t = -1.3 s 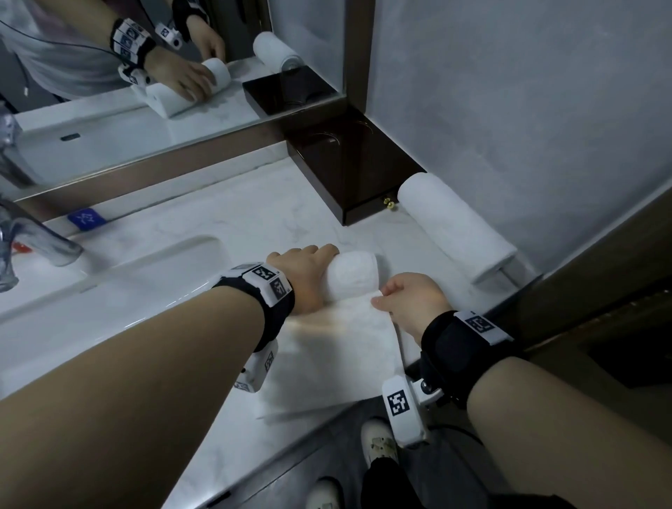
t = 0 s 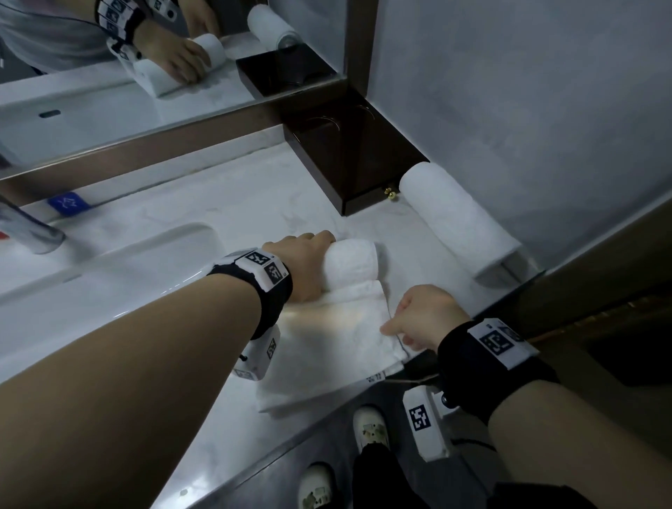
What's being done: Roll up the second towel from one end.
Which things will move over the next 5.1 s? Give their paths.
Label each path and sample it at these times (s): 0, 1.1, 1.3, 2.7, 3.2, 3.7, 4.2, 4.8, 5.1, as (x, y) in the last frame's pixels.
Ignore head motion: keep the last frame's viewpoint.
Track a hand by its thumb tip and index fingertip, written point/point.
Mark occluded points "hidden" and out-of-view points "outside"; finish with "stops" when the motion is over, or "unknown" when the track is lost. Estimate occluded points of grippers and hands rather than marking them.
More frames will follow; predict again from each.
white towel: (329, 299) (324, 296) (320, 288) (327, 300) (333, 300) (337, 306) (325, 316) (326, 319) (327, 311)
left hand: (321, 285)/(331, 252) (328, 290)/(332, 248) (325, 259)/(323, 234) (324, 296)/(321, 267) (301, 307)/(317, 267) (320, 339)/(333, 270) (308, 350)/(340, 283) (294, 353)/(300, 310) (293, 327)/(302, 292)
right hand: (380, 328)/(398, 325) (324, 350)/(313, 310) (323, 349)/(312, 300) (324, 350)/(351, 300) (349, 342)/(363, 306) (381, 263)/(380, 235) (353, 317)/(343, 296) (360, 325)/(343, 294) (358, 317)/(352, 276)

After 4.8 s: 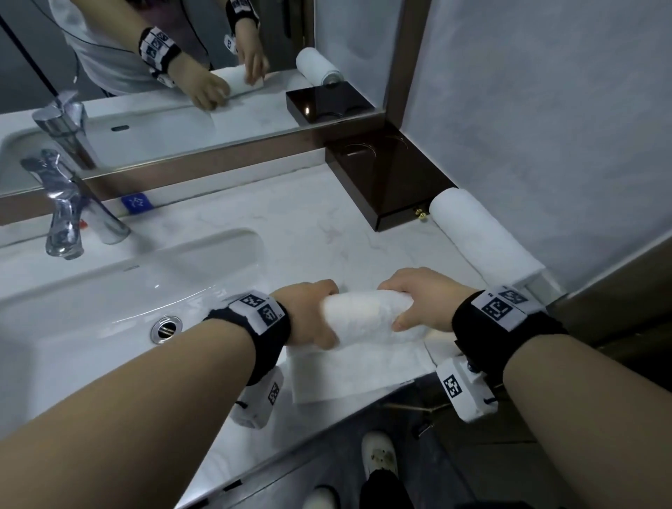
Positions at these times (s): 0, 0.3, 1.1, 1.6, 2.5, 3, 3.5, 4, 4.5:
white towel: (360, 320) (361, 314) (347, 324) (344, 332) (359, 332) (378, 323) (417, 299) (429, 271) (430, 258)
left hand: (331, 347)/(336, 310) (329, 325)/(339, 294) (308, 348)/(341, 293) (313, 348)/(331, 323) (348, 336)/(359, 311) (350, 318)/(371, 303) (388, 292)/(422, 267) (405, 256)/(439, 244) (404, 242)/(443, 215)
right hand: (392, 327)/(377, 299) (390, 320)/(385, 283) (356, 344)/(362, 303) (353, 357)/(364, 312) (364, 339)/(374, 313) (375, 342)/(394, 306) (411, 316)/(433, 279) (419, 291)/(447, 255) (431, 294)/(441, 248)

